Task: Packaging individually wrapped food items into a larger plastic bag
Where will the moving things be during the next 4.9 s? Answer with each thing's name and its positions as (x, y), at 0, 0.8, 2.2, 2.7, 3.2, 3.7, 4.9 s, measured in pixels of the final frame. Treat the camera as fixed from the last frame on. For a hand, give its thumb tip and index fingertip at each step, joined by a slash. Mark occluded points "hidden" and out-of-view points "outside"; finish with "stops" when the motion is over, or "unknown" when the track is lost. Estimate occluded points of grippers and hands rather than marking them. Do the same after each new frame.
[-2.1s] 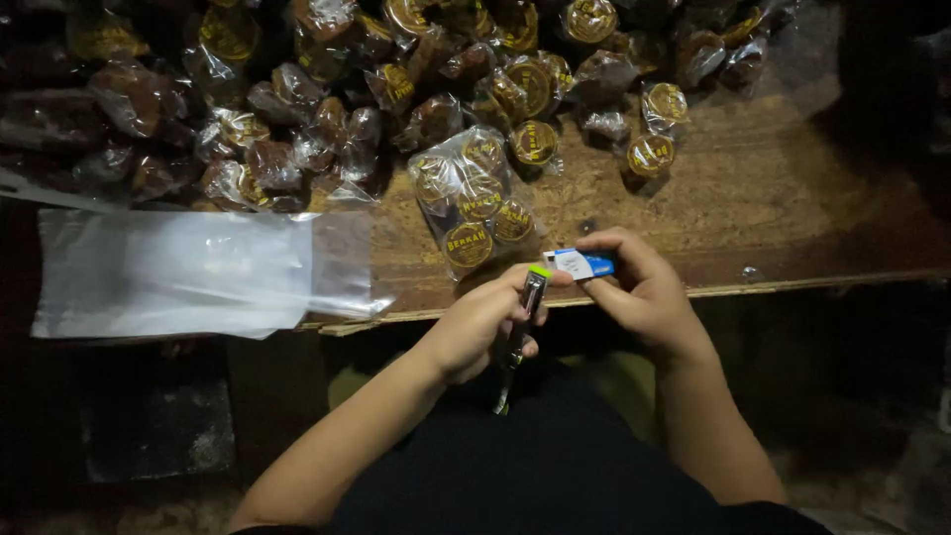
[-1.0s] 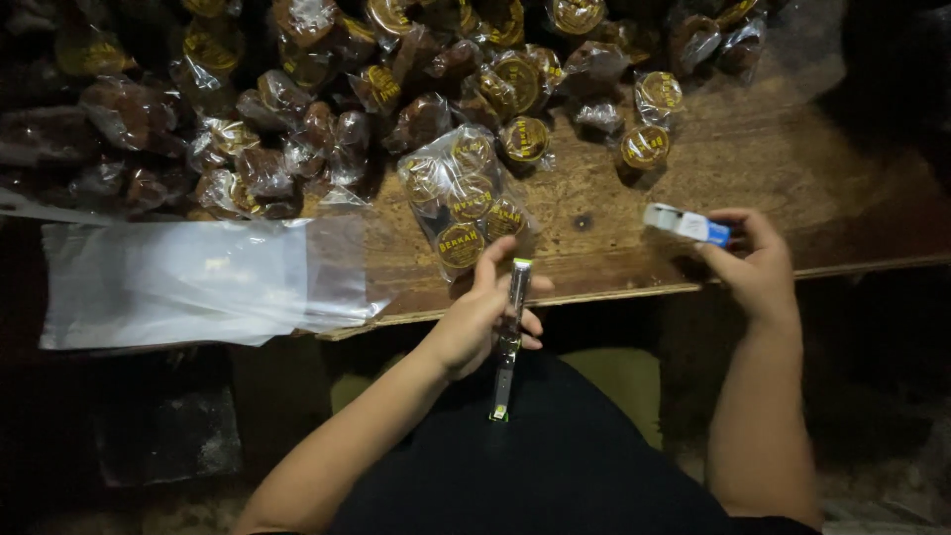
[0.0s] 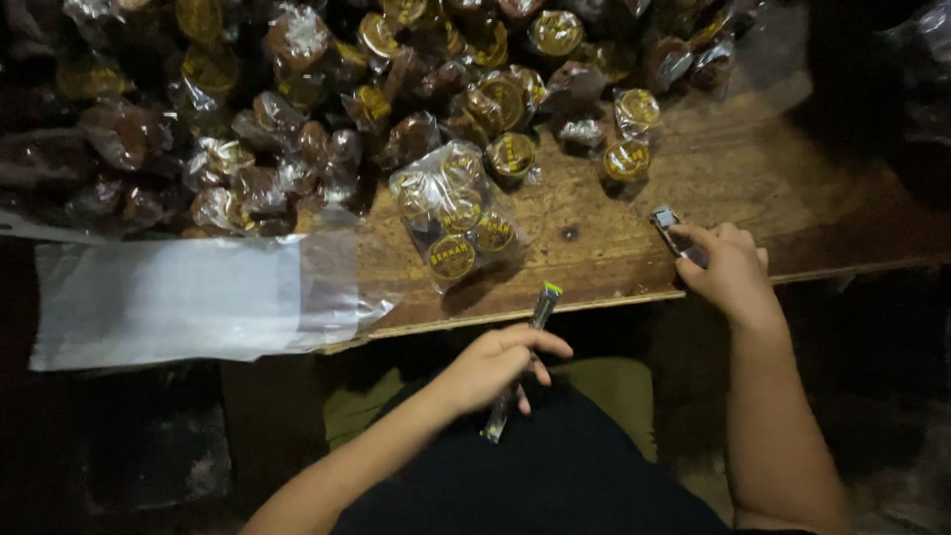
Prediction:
green and black stapler: (525, 357) (506, 341) (465, 322) (473, 324) (470, 327) (471, 351) (614, 231)
blue and white staple box: (673, 233) (683, 239) (651, 250) stops
small strip of staples: hidden hidden (564, 266) (523, 286) hidden hidden hidden
clear bag packed with round sweets: (452, 215) (452, 215) (452, 215) (452, 215) (452, 215) (452, 215) (470, 236)
left hand: (527, 357)/(568, 357) (505, 352)/(547, 333) (468, 324)/(489, 271) (476, 332)/(501, 278) (477, 345)/(494, 269) (476, 337)/(496, 283) (438, 197)/(430, 192)
right hand: (683, 266)/(674, 230) (702, 226)/(705, 222) (569, 272)/(569, 260) (533, 282)/(528, 271) (489, 315)/(480, 307) (556, 276)/(540, 259) (647, 208)/(660, 185)

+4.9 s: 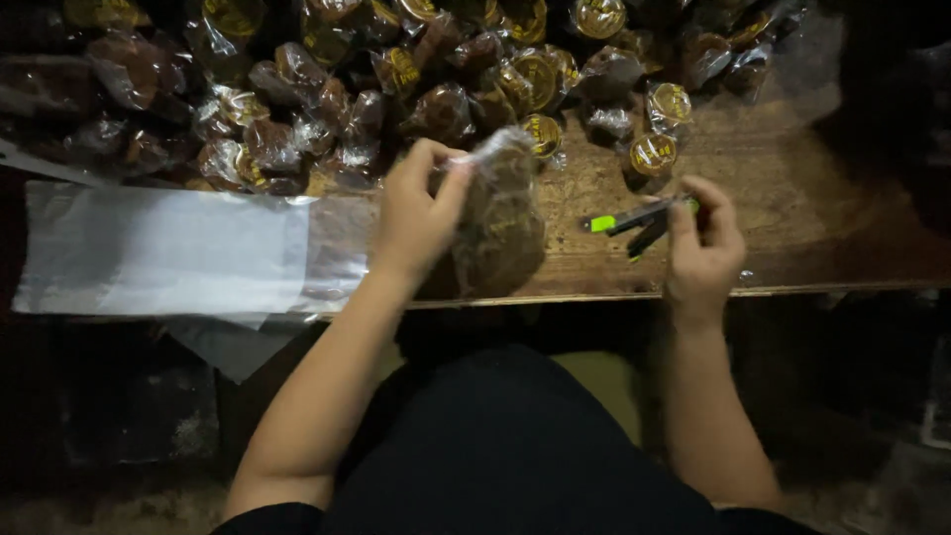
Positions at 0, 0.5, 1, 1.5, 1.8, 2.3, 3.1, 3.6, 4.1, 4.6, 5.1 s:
green and black stapler: (639, 221) (605, 220) (608, 255) (623, 224) (618, 235) (631, 240) (564, 231) (526, 226) stops
clear bag packed with round sweets: (495, 213) (559, 218) (567, 232) (570, 233) (570, 232) (581, 242) (607, 212) (862, 74) stops
clear plastic bag: hidden hidden hidden hidden hidden hidden (228, 253) (300, 247) (322, 250) (329, 248) (360, 233)
wrapped round sweet with gold label: (542, 137) (542, 137) (542, 137) (542, 137) (542, 137) (542, 137) (542, 137) (542, 137) (491, 170) (506, 148) (470, 206)
left hand: (468, 168)/(459, 162) (552, 234)/(541, 219) (556, 260)/(544, 254) (550, 271)/(557, 247) (563, 255)/(561, 241) (575, 268)/(576, 256) (486, 249)/(451, 204) (415, 257)/(393, 236) (423, 249)/(423, 247) (422, 256)/(429, 228) (456, 261)/(459, 192)
right hand: (676, 200)/(693, 178) (602, 207)/(671, 190) (571, 239)/(597, 203) (625, 219)/(643, 219) (605, 236)/(628, 238) (617, 242)/(632, 244) (631, 214)/(643, 164) (633, 143)/(645, 118) (493, 204)/(509, 179) (504, 192)/(512, 124) (466, 210)/(475, 192)

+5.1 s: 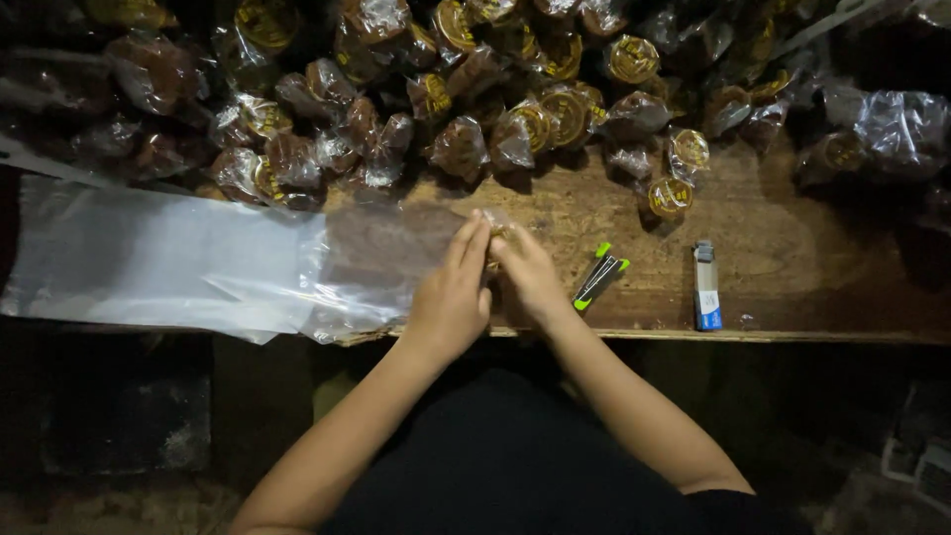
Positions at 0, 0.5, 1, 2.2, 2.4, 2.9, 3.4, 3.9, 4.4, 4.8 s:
clear plastic bag: (394, 267) (394, 270) (388, 279) (388, 271) (385, 267) (406, 262) (427, 270) (451, 280) (461, 277) (511, 288)
wrapped brown sweet: (627, 160) (621, 153) (610, 148) hidden hidden hidden hidden hidden hidden hidden
wrapped brown sweet: (458, 149) (458, 149) (458, 149) (458, 149) (443, 148) (492, 179) (551, 248) hidden hidden hidden
left hand: (478, 294)/(488, 226) (487, 289)/(502, 227) (485, 288)/(500, 230) (494, 248)/(503, 227) (491, 249)/(492, 241) (490, 248)/(477, 204) (503, 282)/(507, 272) (491, 296)/(509, 256) (522, 340)/(554, 293) (516, 264)/(536, 247)
right hand: (488, 241)/(495, 220) (612, 170)/(631, 143) (611, 171)/(635, 114) (529, 154)/(533, 147) (405, 181)/(459, 131) (497, 211)/(489, 149) (555, 266)/(561, 228) (485, 287)/(480, 250) (487, 292)/(484, 255) (506, 267)/(508, 229)

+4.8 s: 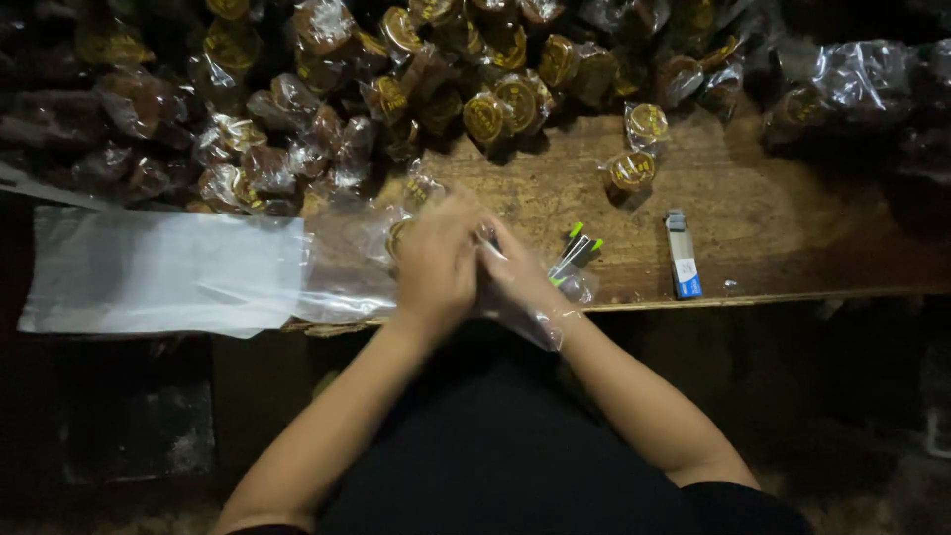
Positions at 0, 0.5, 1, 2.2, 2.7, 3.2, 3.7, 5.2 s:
clear plastic bag: (468, 260) (478, 251) (472, 243) (428, 228) (434, 219) (430, 219) (442, 226) (424, 213)
wrapped round sweet with gold label: (632, 172) (632, 172) (632, 172) (652, 141) (556, 247) (461, 253) (453, 252) hidden
wrapped round sweet with gold label: hidden hidden hidden (517, 101) (517, 101) (517, 101) (517, 101) (515, 240)
left hand: (472, 237)/(491, 220) (474, 226)/(454, 182) (478, 220)/(456, 176) (514, 269)/(504, 253) (504, 258)/(519, 222) (528, 277)/(546, 240) (483, 261)/(433, 175) (487, 255)/(503, 204)
right hand: (478, 249)/(479, 214) (460, 295)/(480, 229) (477, 287)/(480, 279) (649, 138)/(675, 113) (556, 240)/(536, 232) (477, 250)/(484, 226) (533, 241)/(525, 219) (521, 231)/(514, 220)

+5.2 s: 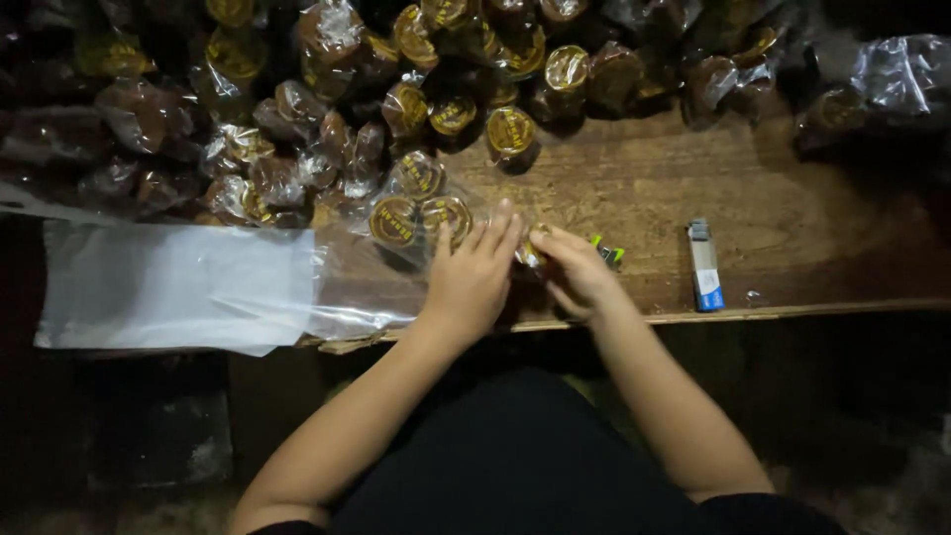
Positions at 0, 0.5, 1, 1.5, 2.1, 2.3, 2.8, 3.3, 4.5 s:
clear plastic bag: (438, 226) (456, 219) (469, 223) (468, 223) (459, 220) (458, 218) (454, 220) (442, 296) (514, 296)
wrapped round sweet with gold label: (530, 248) (506, 206) (487, 200) (483, 203) (485, 199) (485, 199) (480, 196) hidden hidden
left hand: (503, 268)/(520, 217) (564, 284)/(574, 225) (478, 284)/(495, 205) (486, 288)/(496, 205) (488, 257)/(501, 208) (488, 260)/(503, 213) (511, 284)/(495, 224) (440, 326)/(506, 292) (512, 319)/(496, 319)
right hand: (536, 240)/(529, 228) (570, 212)/(544, 204) (561, 214)/(516, 219) (495, 262)/(504, 247) (501, 302)/(495, 262) (492, 310)/(475, 270) (548, 292)/(539, 279) (569, 298)/(564, 261) (532, 297)/(547, 248)

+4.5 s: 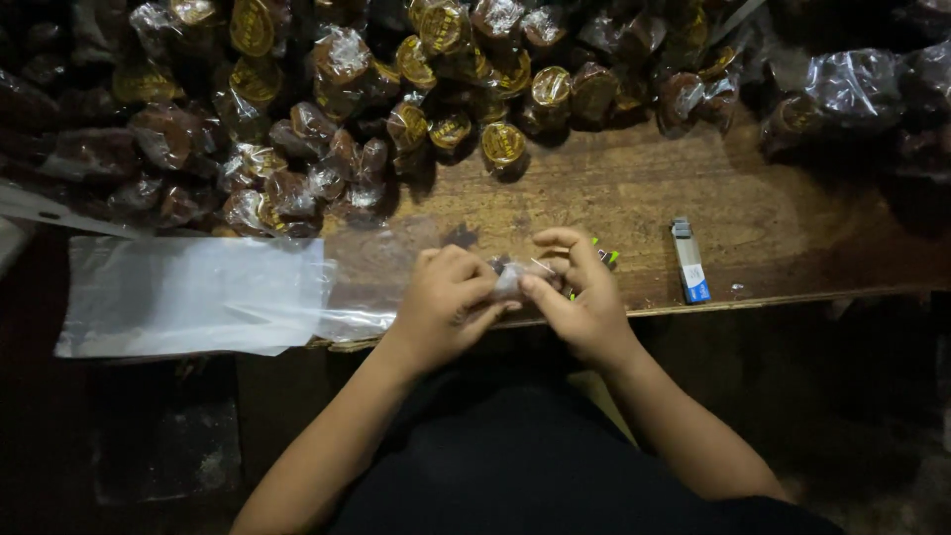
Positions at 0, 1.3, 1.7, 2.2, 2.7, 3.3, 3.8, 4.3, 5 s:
green and black stapler: (600, 260) (620, 246) (572, 271) (520, 298) (562, 262) (585, 215) (608, 214) stops
clear plastic bag: (508, 282) (468, 280) (487, 271) (489, 286) (515, 259) (483, 220) hidden hidden hidden
clear plastic bag: hidden hidden hidden hidden hidden (287, 289) (312, 282) (345, 285) (361, 276)
left hand: (507, 304)/(492, 304) (424, 276)/(454, 267) (483, 288)/(485, 271) (486, 278)/(490, 279) (527, 296)/(525, 256) (485, 265)/(460, 241) (440, 271)/(403, 247) (420, 304)/(425, 302) (450, 299)/(443, 287)
right hand: (524, 283)/(536, 237) (636, 220)/(611, 228) (602, 242)/(565, 247) (476, 267)/(494, 280) (539, 230)/(545, 258) (559, 225)/(577, 202) outside/(931, 124) (760, 9)/(750, 33) (745, 16)/(755, 17)

